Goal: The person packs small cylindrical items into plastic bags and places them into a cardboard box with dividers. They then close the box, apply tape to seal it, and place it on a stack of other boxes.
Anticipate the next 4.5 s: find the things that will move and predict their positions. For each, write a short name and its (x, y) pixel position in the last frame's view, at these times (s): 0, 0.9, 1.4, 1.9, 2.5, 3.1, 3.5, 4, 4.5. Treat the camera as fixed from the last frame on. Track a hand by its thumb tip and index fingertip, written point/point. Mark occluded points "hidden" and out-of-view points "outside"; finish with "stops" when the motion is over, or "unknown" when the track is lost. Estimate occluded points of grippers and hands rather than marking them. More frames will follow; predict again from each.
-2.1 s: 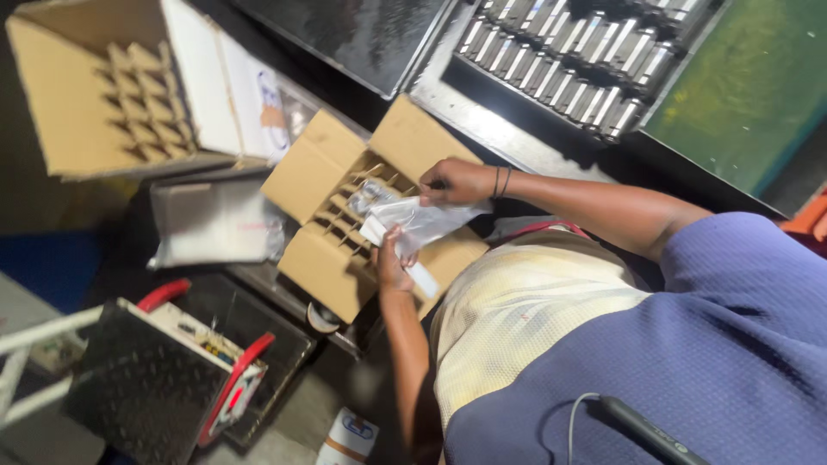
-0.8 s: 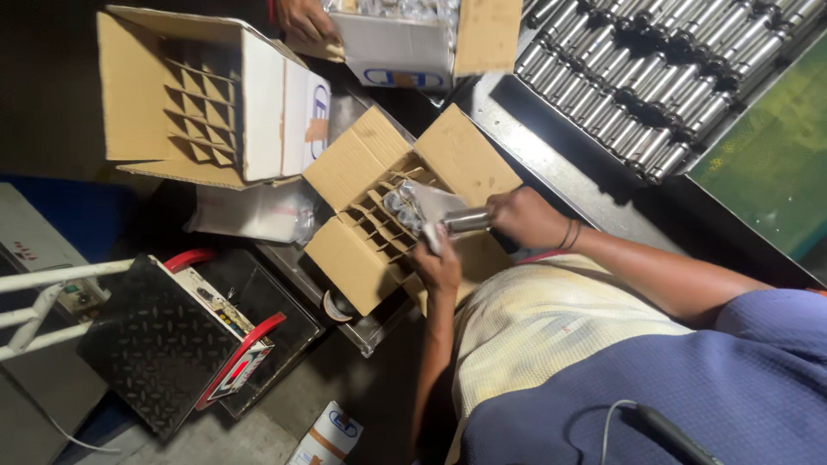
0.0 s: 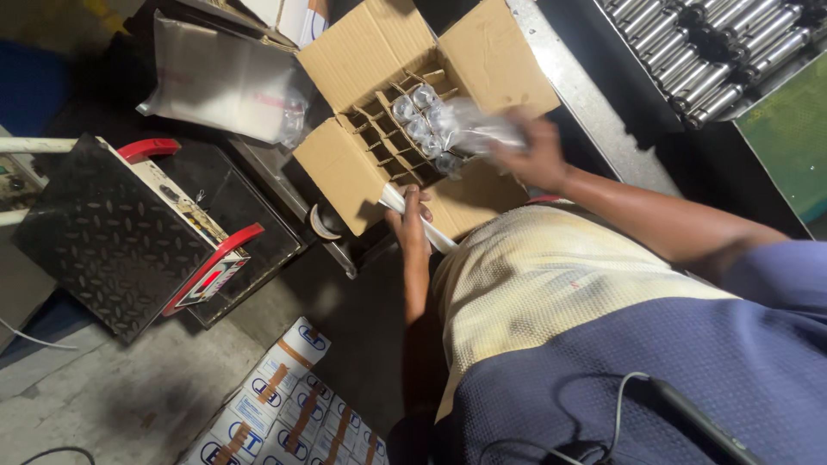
folded bundle of plastic bags: (416, 217) (437, 167) (440, 131) (453, 147) (461, 148) (462, 158) (400, 185) (384, 146) (404, 131)
clear plastic bag: hidden (434, 125) (453, 112) (461, 127) (469, 124) (422, 127) (442, 143) (418, 84) hidden
steel cylinder: hidden hidden hidden hidden outside (469, 126) (456, 140) (418, 84) hidden
left hand: (414, 189)/(416, 190) (423, 149)/(422, 131) (458, 135)/(447, 133) (470, 141)/(454, 154) (476, 140)/(465, 152) (474, 151)/(474, 149) (391, 143)/(389, 139) (380, 112)/(371, 93) (414, 132)/(414, 124)
right hand: (487, 144)/(490, 120) (455, 137)/(457, 131) (525, 101)/(538, 51) (686, 16)/outside outside (497, 119)/(485, 106) (463, 146)/(449, 123) (412, 106)/(394, 61) (456, 134)/(453, 110)

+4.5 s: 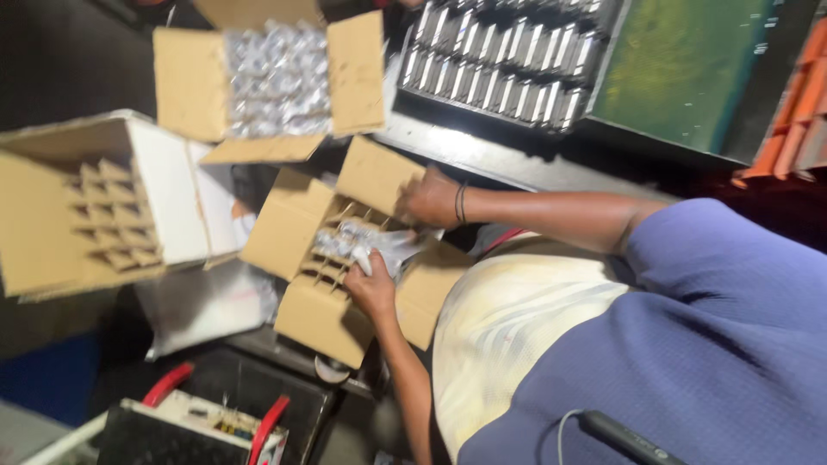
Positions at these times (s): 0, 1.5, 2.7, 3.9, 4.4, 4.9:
folded bundle of plastic bags: (364, 260) (394, 247) (352, 269) (379, 260) (399, 260) (384, 262)
clear plastic bag: (392, 247) (412, 218) (338, 221) hidden hidden hidden
steel cylinder: hidden (445, 168) (338, 220) hidden hidden hidden
clear plastic bag: hidden hidden hidden (391, 241) (415, 235) (395, 230)
steel cylinder: hidden hidden hidden (530, 62) (527, 61) (420, 216)
left hand: (372, 256)/(370, 249) (405, 238)/(409, 247) (336, 240)/(324, 239) (388, 250)/(386, 263) (410, 247)/(408, 261) (394, 241)/(401, 240)
right hand: (401, 245)/(390, 227) (472, 150)/(459, 148) (352, 226)/(319, 202) (515, 74)/(504, 61) (515, 65)/(520, 36) (452, 204)/(436, 197)

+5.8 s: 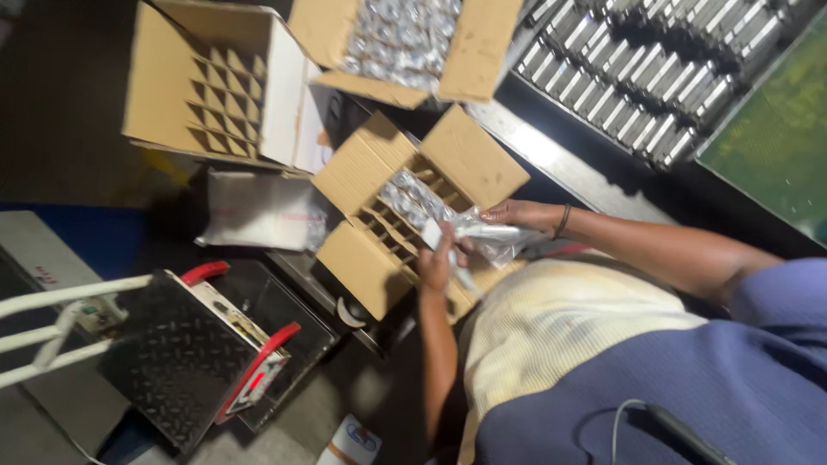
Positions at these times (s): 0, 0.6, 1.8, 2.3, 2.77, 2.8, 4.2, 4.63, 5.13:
folded bundle of plastic bags: (447, 253) (455, 231) (446, 243) (427, 232) (447, 236) (451, 235) (435, 293) (443, 272) (453, 229)
clear plastic bag: (488, 236) (478, 211) hidden hidden hidden hidden hidden hidden hidden
steel cylinder: (488, 232) (479, 209) hidden hidden hidden hidden hidden hidden hidden
steel cylinder: hidden hidden hidden hidden (652, 136) (650, 134) (458, 204) hidden hidden
left hand: (448, 229)/(457, 230) (457, 232)/(447, 219) (431, 221)/(435, 213) (446, 231)/(438, 240) (461, 230)/(454, 241) (463, 230)/(456, 240) (427, 266)/(429, 267) (434, 255)/(427, 244) (469, 223)/(456, 221)
right hand: (488, 219)/(482, 224) (485, 210)/(472, 206) (464, 203)/(463, 203) (523, 201)/(514, 167) (634, 149)/(640, 133) (632, 146)/(646, 131) (474, 220)/(457, 205) (448, 233)/(445, 218) (484, 233)/(470, 207)

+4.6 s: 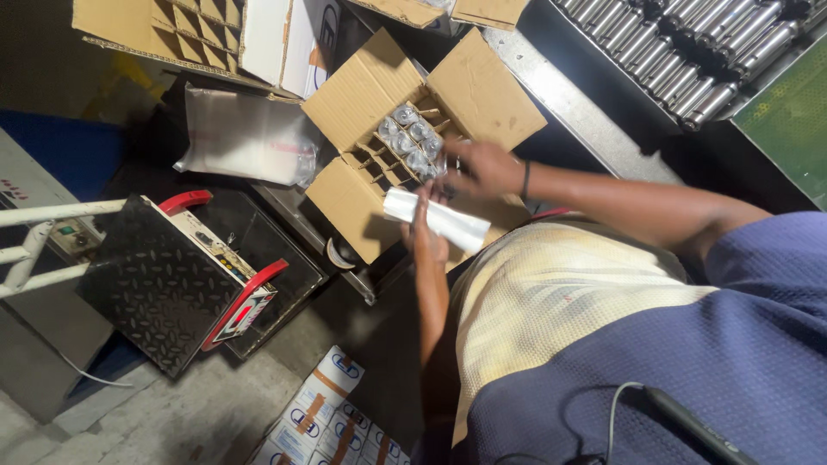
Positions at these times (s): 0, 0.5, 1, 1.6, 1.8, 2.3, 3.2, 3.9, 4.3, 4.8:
folded bundle of plastic bags: (435, 220) (451, 174) (433, 187) (455, 201) (439, 223) (436, 222) (455, 180) (469, 174) (433, 216) (434, 232)
clear plastic bag: hidden (479, 199) (459, 168) (484, 187) (446, 148) (441, 119) hidden hidden hidden hidden
steel cylinder: hidden hidden (699, 61) (480, 170) (456, 142) (441, 119) hidden hidden hidden hidden
clear plastic bag: hidden hidden hidden hidden hidden hidden (463, 157) (464, 152) (434, 125) (437, 114)
steel cylinder: hidden hidden hidden hidden hidden hidden (700, 41) (498, 158) (445, 122) (437, 113)
left hand: (427, 201)/(421, 188) (468, 170)/(454, 166) (453, 178)/(448, 192) (451, 170)/(459, 167) (422, 186)/(433, 192) (443, 201)/(439, 187) (469, 174)/(457, 184) (486, 168)/(487, 166) (420, 179)/(429, 186) (422, 201)/(426, 204)
right hand: (445, 179)/(444, 162) (484, 183)/(472, 152) (672, 40)/(684, 45) (488, 169)/(479, 161) (462, 146)/(458, 139) (439, 150)/(429, 134) (653, 53)/(687, 14) (517, 163)/(509, 146) (453, 130)/(449, 126) (434, 114)/(415, 100)

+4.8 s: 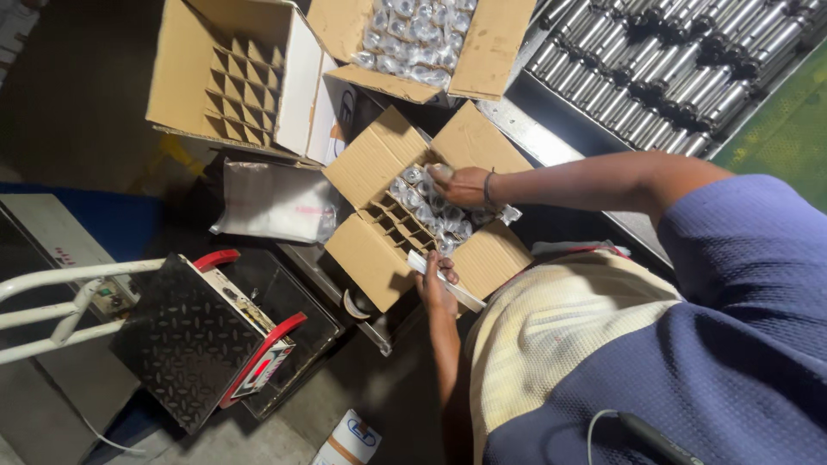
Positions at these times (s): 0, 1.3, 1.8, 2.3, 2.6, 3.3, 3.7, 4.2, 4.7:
folded bundle of plastic bags: (443, 280) (456, 224) (452, 229) (456, 222) (465, 229) (446, 278) (437, 235) (445, 214) (447, 232)
clear plastic bag: hidden (483, 213) (463, 207) (472, 204) (457, 222) (442, 155) hidden hidden hidden
steel cylinder: hidden hidden (667, 72) (538, 159) (477, 210) (445, 157) hidden hidden hidden
clear plastic bag: hidden hidden hidden hidden hidden hidden (467, 241) (494, 218) (473, 216)
left hand: (430, 252)/(434, 255) (474, 223)/(466, 221) (466, 219)/(458, 226) (469, 215)/(463, 221) (466, 223)/(469, 219) (432, 260)/(432, 249) (448, 232)/(443, 216) (464, 207)/(467, 227) (454, 227)/(449, 238)
right hand: (436, 175)/(420, 164) (490, 213)/(476, 181) (653, 79)/(660, 62) (563, 148)/(554, 146) (474, 213)/(467, 200) (438, 141)/(440, 145) (461, 228)/(459, 218) (507, 204)/(507, 192) (621, 126)/(644, 86)

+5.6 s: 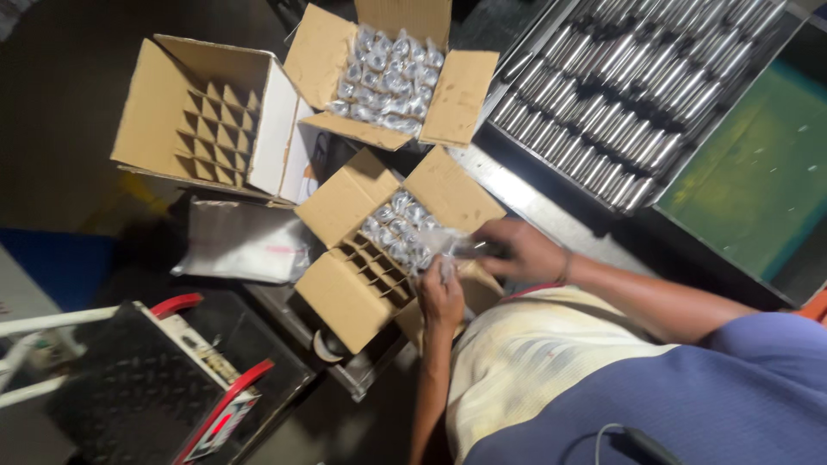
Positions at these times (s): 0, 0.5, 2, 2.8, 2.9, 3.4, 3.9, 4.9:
folded bundle of plastic bags: (446, 269) (394, 352) (402, 333) (415, 273) (418, 277) (451, 266) (435, 284) (429, 284)
clear plastic bag: (439, 244) (452, 312) (391, 276) hidden hidden hidden hidden hidden
steel cylinder: (476, 248) (459, 303) (391, 276) hidden hidden hidden hidden hidden
clear plastic bag: hidden hidden hidden (456, 274) (449, 271) (470, 260) (441, 260) (449, 253)
left hand: (452, 260)/(455, 263) (383, 318)/(387, 319) (391, 303)/(383, 288) (431, 267)/(421, 279) (429, 274)/(422, 279) (459, 260)/(449, 275) (439, 268)/(435, 285) (434, 267)/(434, 278)
right hand: (494, 258)/(484, 242) (481, 301)/(461, 293) (407, 294)/(393, 275) (439, 258)/(447, 267) (441, 253)/(454, 258) (472, 251)/(460, 229) (518, 219)/(518, 194) (621, 189)/(636, 174)

